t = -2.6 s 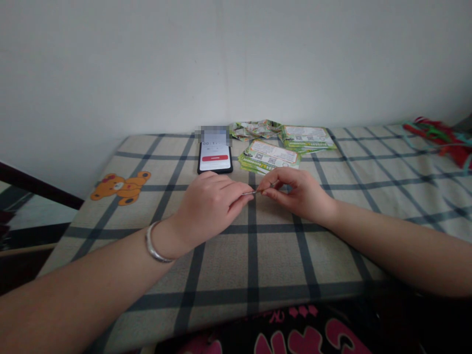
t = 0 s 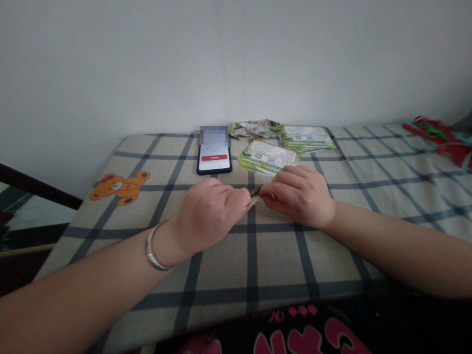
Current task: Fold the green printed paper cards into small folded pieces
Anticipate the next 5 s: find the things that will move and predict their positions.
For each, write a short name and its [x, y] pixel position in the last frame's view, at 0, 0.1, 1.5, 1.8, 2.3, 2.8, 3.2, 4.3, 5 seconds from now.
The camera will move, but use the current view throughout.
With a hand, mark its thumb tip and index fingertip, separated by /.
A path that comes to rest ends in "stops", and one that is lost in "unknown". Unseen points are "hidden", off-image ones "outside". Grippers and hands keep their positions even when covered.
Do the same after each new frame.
folded green printed paper card: [253, 198] [253, 198] [254, 198] [253, 195] [245, 196] [241, 201] [238, 205] [249, 197] [248, 198]
left hand: [254, 202]/[239, 208] [254, 202]/[239, 208] [253, 200]/[244, 204] [251, 197]/[246, 201] [249, 193]/[250, 203] [251, 189]/[249, 198] [250, 191]/[250, 199] [251, 195]/[250, 197] [252, 195]/[252, 199]
right hand: [263, 195]/[263, 194] [263, 194]/[265, 194] [263, 202]/[265, 204] [265, 200]/[267, 201] [262, 195]/[264, 197] [262, 195]/[258, 196] [265, 198]/[258, 199] [258, 198]/[259, 197] [264, 200]/[263, 199]

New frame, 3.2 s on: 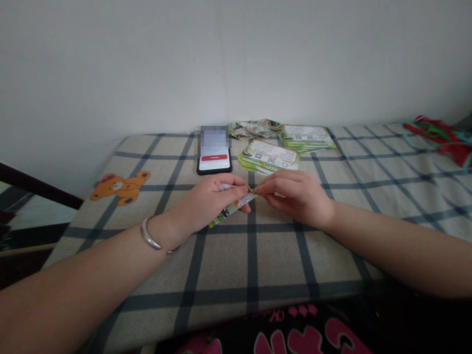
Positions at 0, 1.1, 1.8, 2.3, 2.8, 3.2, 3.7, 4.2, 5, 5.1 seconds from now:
folded green printed paper card: [238, 203] [249, 195] [248, 196] [240, 195] [241, 193] [245, 187] [251, 178] [250, 177] [252, 182] [253, 182]
left hand: [250, 189]/[250, 197] [251, 193]/[250, 196] [251, 193]/[252, 197] [250, 194]/[249, 199] [249, 194]/[249, 197] [246, 192]/[244, 192] [244, 190]/[242, 190] [245, 189]/[241, 178] [249, 188]/[254, 183] [247, 188]/[256, 182]
right hand: [264, 196]/[257, 197] [258, 196]/[259, 195] [264, 198]/[263, 198] [262, 197]/[262, 196] [258, 194]/[259, 196] [263, 185]/[266, 187] [269, 171]/[276, 173] [264, 185]/[260, 183] [261, 191]/[259, 190] [264, 188]/[262, 189]

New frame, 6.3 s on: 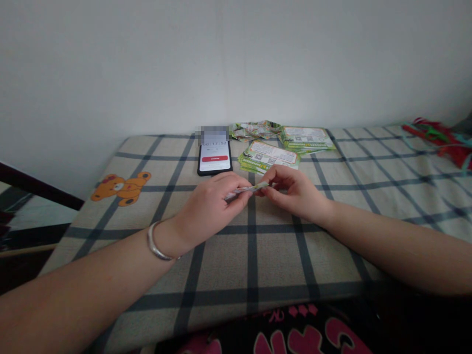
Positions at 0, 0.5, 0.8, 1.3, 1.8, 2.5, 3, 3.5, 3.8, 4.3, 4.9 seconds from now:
folded green printed paper card: [251, 189] [249, 190] [248, 190] [249, 194] [249, 197] [249, 200] [244, 195] [244, 193] [244, 190] [249, 181] [250, 183]
left hand: [248, 192]/[249, 193] [248, 193]/[250, 194] [248, 193]/[251, 195] [248, 196]/[251, 197] [251, 200]/[253, 202] [252, 200]/[249, 206] [248, 196]/[250, 201] [247, 191]/[249, 197] [248, 189]/[249, 197] [237, 182]/[246, 172] [247, 196]/[252, 170]
right hand: [261, 192]/[264, 191] [261, 194]/[264, 192] [260, 193]/[259, 193] [258, 197]/[263, 197] [258, 202]/[262, 200] [260, 205]/[262, 204] [263, 199]/[265, 197] [262, 197]/[264, 194] [258, 191]/[263, 190] [264, 178]/[271, 181] [264, 171]/[274, 175]

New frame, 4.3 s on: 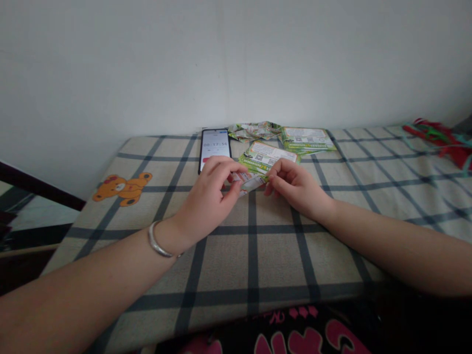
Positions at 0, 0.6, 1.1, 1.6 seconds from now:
left hand: [238, 182]/[246, 173] [248, 196]/[253, 170] [251, 194]/[252, 171] [252, 195]/[253, 172]
right hand: [264, 178]/[272, 181] [265, 172]/[274, 175] [261, 185]/[264, 171] [261, 188]/[258, 172]

